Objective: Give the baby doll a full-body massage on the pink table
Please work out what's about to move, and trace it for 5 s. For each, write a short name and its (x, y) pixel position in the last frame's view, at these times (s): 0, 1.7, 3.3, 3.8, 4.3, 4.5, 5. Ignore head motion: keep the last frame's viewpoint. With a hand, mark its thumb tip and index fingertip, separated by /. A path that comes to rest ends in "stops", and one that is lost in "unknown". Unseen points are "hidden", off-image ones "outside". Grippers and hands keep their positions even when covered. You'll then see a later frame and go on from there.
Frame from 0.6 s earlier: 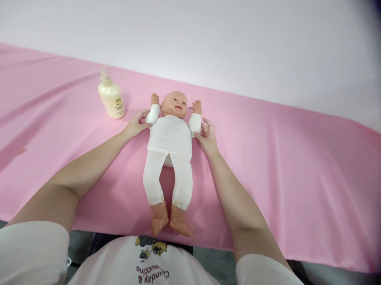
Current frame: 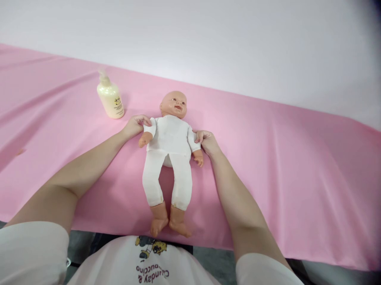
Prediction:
left hand: (144, 128)/(148, 125) (151, 121)/(152, 117) (131, 109)/(129, 108) (133, 112)/(119, 106) unknown
right hand: (193, 140)/(201, 142) (195, 127)/(191, 126) (215, 139)/(212, 136) (191, 175)/(185, 172) (200, 214)/(183, 200) (211, 176)/(190, 180) (191, 153)/(180, 171)

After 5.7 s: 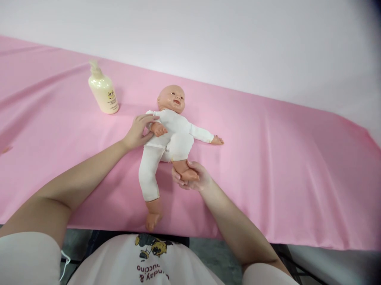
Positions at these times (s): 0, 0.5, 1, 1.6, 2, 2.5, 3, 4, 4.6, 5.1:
left hand: (156, 133)/(157, 121) (154, 131)/(155, 120) (137, 113)/(130, 104) (141, 117)/(133, 102) (152, 127)/(155, 116) (155, 131)/(161, 126) (144, 118)/(140, 107) (144, 118)/(142, 107) (156, 132)/(159, 123) (154, 129)/(154, 116)
right hand: (187, 162)/(173, 167) (186, 166)/(168, 170) (188, 209)/(169, 209) (209, 222)/(187, 221) (212, 182)/(190, 188) (190, 154)/(179, 166) (205, 190)/(184, 193) unknown

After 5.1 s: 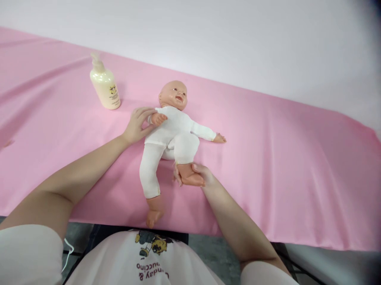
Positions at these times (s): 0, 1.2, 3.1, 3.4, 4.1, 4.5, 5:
left hand: (156, 126)/(156, 113) (151, 120)/(149, 107) (132, 104)/(131, 98) (136, 106)/(134, 98) (158, 129)/(161, 121) (149, 116)/(145, 104) (132, 105)/(133, 95)
right hand: (192, 166)/(177, 172) (196, 176)/(179, 184) unknown

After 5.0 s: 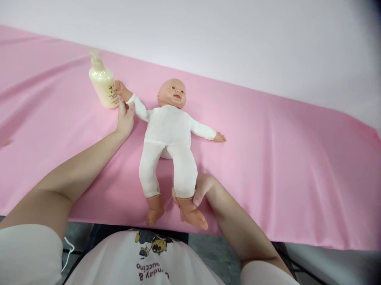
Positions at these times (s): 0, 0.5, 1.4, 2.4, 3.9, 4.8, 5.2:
left hand: (132, 104)/(132, 94) (153, 122)/(155, 109) (154, 121)/(156, 110) (139, 108)/(136, 98) (155, 124)/(161, 119) (142, 110)/(137, 99) (143, 111)/(139, 97)
right hand: (190, 196)/(178, 196) (197, 172)/(178, 180) (195, 157)/(182, 170) (197, 207)/(177, 207) (192, 151)/(182, 162) (205, 216)/(180, 207) (222, 219)/(194, 212)

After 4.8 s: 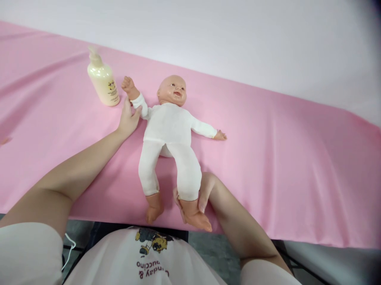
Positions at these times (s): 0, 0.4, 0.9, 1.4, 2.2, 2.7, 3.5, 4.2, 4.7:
left hand: (141, 107)/(136, 96) (142, 108)/(138, 95) (151, 118)/(155, 106) (155, 122)/(162, 115) (144, 109)/(140, 96) (146, 112)/(143, 97) (152, 117)/(153, 105) (139, 106)/(135, 94) (147, 113)/(147, 101)
right hand: (205, 215)/(179, 206) (222, 218)/(194, 210) (215, 180)/(193, 180) (191, 152)/(180, 158) (200, 202)/(179, 197) (196, 184)/(177, 182) (193, 161)/(177, 166) (200, 208)/(179, 204) (216, 207)/(193, 200)

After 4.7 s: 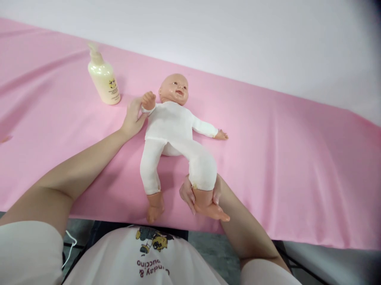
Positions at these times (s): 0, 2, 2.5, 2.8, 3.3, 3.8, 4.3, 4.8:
left hand: (149, 112)/(148, 100) (111, 88)/(113, 94) (110, 101)/(107, 94) (118, 111)/(118, 101) (145, 146)/(145, 146) (158, 174)/(154, 152) (151, 187)/(158, 184) (147, 155)/(150, 164)
right hand: (217, 207)/(195, 200) (190, 159)/(181, 156) (204, 134)/(198, 131) (206, 125)/(201, 122) (202, 120)/(204, 117) (201, 120)/(207, 115) (199, 119)/(210, 111) (196, 120)/(200, 114)

